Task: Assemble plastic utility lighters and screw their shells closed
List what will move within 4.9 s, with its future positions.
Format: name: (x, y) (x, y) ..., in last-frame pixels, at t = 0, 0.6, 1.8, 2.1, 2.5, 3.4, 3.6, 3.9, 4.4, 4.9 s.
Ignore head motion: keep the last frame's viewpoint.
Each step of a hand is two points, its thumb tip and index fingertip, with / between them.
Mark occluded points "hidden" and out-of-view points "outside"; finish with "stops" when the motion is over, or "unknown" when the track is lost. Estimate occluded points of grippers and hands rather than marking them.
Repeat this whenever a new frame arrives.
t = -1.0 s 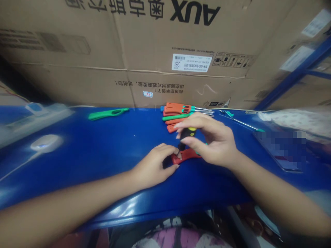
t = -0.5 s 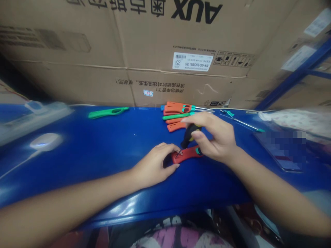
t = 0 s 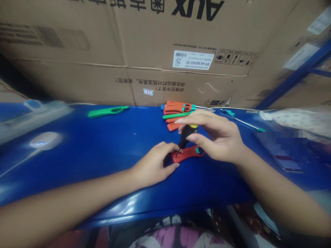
black and yellow screwdriver: (185, 136) (184, 137) (184, 135) (186, 133) (190, 137) (216, 116) (228, 109) (237, 114) (226, 121) hidden
red utility lighter: (189, 153) (189, 152) (190, 154) (190, 153) (188, 154) (189, 153) (189, 153) (191, 139) (182, 106) (186, 105)
left hand: (178, 163)/(180, 155) (178, 163)/(179, 156) (180, 165)/(181, 156) (180, 165)/(180, 156) (181, 164)/(181, 155) (173, 162)/(179, 147) (177, 159)/(180, 149) (179, 143)/(179, 137) (174, 109)/(173, 108) (189, 129)/(189, 110)
right hand: (187, 137)/(177, 123) (189, 138)/(173, 127) (187, 139)/(175, 124) (183, 139)/(179, 121) (181, 146)/(181, 134) (218, 98)/(215, 104) (231, 99)/(233, 104) (239, 116)/(237, 113) (228, 128)/(221, 122) (208, 124)/(204, 112)

